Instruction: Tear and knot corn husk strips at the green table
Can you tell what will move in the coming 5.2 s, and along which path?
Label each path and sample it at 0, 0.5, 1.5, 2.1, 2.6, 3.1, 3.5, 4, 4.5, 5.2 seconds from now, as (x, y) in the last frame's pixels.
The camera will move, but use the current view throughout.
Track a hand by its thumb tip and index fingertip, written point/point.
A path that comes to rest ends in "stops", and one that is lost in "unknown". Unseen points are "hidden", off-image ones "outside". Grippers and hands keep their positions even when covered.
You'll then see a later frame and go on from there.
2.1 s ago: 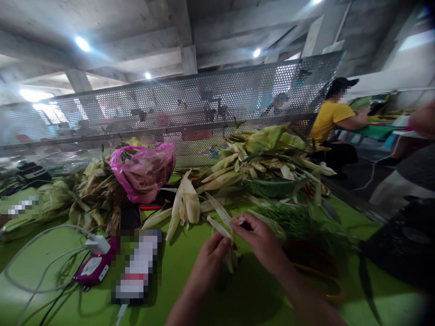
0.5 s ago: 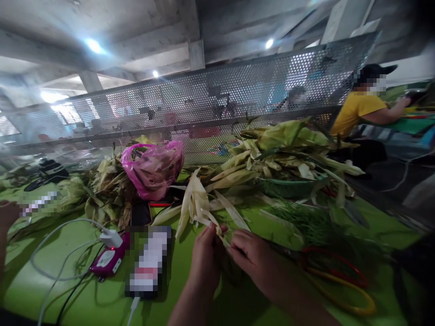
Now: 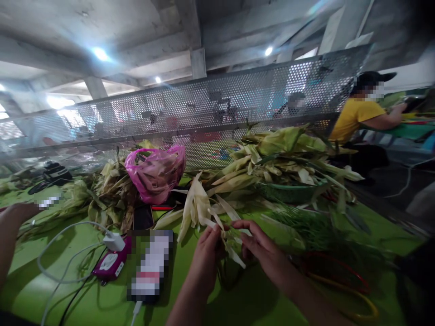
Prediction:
knotted corn husk strips: (225, 235) (232, 234) (240, 242) (243, 244) (234, 240) (235, 235) (229, 235) (232, 237) (232, 232) (238, 235)
left hand: (220, 225)/(227, 227) (231, 231)/(233, 236) (241, 241)/(240, 237) (248, 246)/(250, 249) (248, 253)/(251, 259) (230, 230)/(234, 233) (226, 228)/(225, 235) (227, 230)/(221, 243) (232, 233)/(233, 232) (237, 239)/(235, 238)
right hand: (239, 234)/(232, 229) (237, 238)/(238, 240) (242, 233)/(239, 236) (244, 226)/(243, 224) (238, 237)/(236, 240) (241, 228)/(236, 212) (234, 238)/(233, 241) (239, 234)/(237, 240) (233, 237)/(234, 238) (242, 234)/(240, 236)

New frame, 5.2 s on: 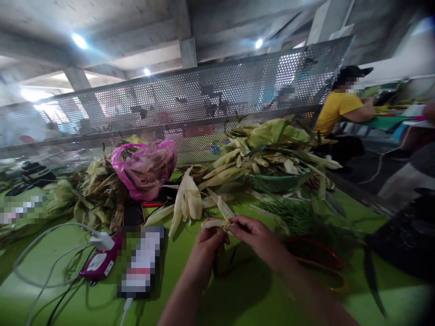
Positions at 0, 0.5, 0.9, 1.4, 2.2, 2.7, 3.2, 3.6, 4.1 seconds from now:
knotted corn husk strips: (226, 226) (241, 234) (244, 222) (236, 213) (230, 217) (236, 222) (241, 227) (234, 219) (226, 223)
left hand: (226, 230)/(224, 229) (241, 250)/(239, 248) (235, 230)/(237, 229) (241, 212)/(241, 216) (230, 211)/(231, 218) (236, 214)/(231, 223) (246, 228)/(245, 237) (236, 222)/(238, 230) (240, 234)/(241, 238)
right hand: (230, 225)/(228, 227) (238, 221)/(239, 224) (247, 214)/(245, 217) (242, 218)/(239, 217) (242, 215)/(235, 212) (242, 216)/(242, 221) (240, 214)/(242, 221) (241, 212)/(241, 196) (231, 220)/(228, 223)

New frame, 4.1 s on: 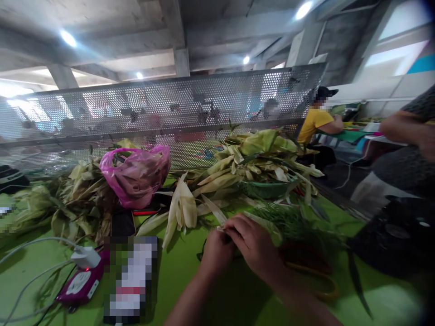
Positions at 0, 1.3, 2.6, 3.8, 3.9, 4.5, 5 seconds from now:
knotted corn husk strips: (224, 231) (226, 221) (223, 219) (228, 219) (227, 219) (227, 222) (231, 221)
left hand: (237, 242)/(238, 246) (227, 218)/(228, 225) (228, 222)/(229, 220) (234, 221)/(235, 223) (235, 221)/(235, 224) (231, 229)/(230, 234) (237, 226)/(234, 236)
right hand: (229, 228)/(226, 231) (232, 212)/(231, 214) (232, 222)/(227, 222) (232, 218)/(240, 225) (231, 218)/(240, 223) (230, 223)/(228, 225) (234, 221)/(232, 220)

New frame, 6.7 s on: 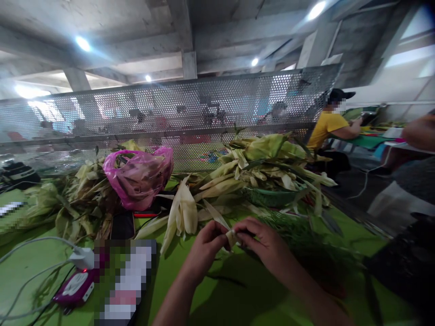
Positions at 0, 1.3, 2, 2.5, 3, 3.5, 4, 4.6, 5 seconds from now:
knotted corn husk strips: (231, 236) (231, 238) (233, 244) (231, 241) (224, 226) (226, 225) (228, 226) (231, 229) (232, 234)
left hand: (231, 235)/(227, 236) (233, 233)/(228, 237) (235, 247)/(230, 244) (230, 245)/(230, 242) (226, 229)/(223, 220) (229, 233)/(224, 226) (228, 230)/(226, 227) (234, 235)/(232, 229) (228, 240)/(234, 230)
right hand: (238, 233)/(233, 234) (239, 235)/(234, 237) (243, 242)/(238, 243) (241, 241)/(224, 235) (239, 231)/(239, 231) (235, 233)/(231, 233) (238, 224)/(236, 217) (238, 227)/(235, 223) (240, 226)/(239, 230)

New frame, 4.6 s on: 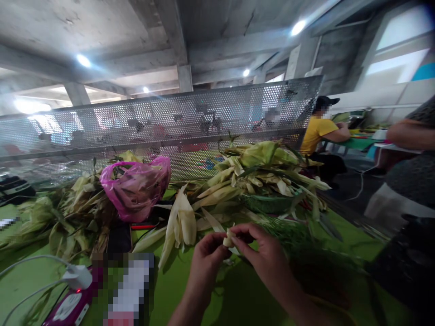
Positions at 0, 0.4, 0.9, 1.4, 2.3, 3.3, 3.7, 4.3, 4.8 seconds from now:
knotted corn husk strips: (229, 239) (230, 244) (227, 237) (225, 237) (231, 246) (219, 236) (218, 238) (216, 243) (216, 248)
left hand: (232, 245)/(230, 238) (227, 250)/(232, 239) (226, 240)/(227, 234) (224, 239)/(223, 237) (229, 250)/(233, 243) (226, 240)/(223, 224) (215, 233)/(220, 229) (205, 227)/(216, 232) (210, 231)/(214, 241)
right hand: (236, 236)/(232, 232) (238, 235)/(237, 240) (238, 232)/(236, 226) (232, 232)/(226, 227) (235, 240)/(232, 244) (231, 245)/(227, 246) (228, 251)/(229, 257) (226, 248)/(227, 245) (225, 249)/(232, 260)

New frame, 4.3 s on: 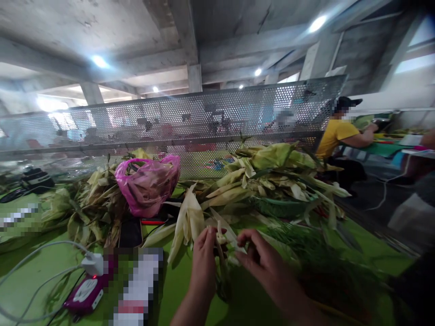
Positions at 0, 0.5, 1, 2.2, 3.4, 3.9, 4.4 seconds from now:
knotted corn husk strips: (226, 243) (227, 248) (235, 249) (233, 249) (248, 251) (238, 241) (240, 244)
left hand: (216, 227)/(226, 232) (222, 230)/(225, 240) (233, 234)/(235, 248) (225, 232)/(229, 245) (251, 251)/(249, 259) (237, 238)/(239, 241) (243, 245)/(239, 250)
right hand: (237, 249)/(238, 246) (237, 250)/(243, 261) (238, 244)/(239, 247) (243, 248)/(246, 250) (253, 238)/(256, 248) (245, 242)/(244, 240) (247, 245)/(243, 240)

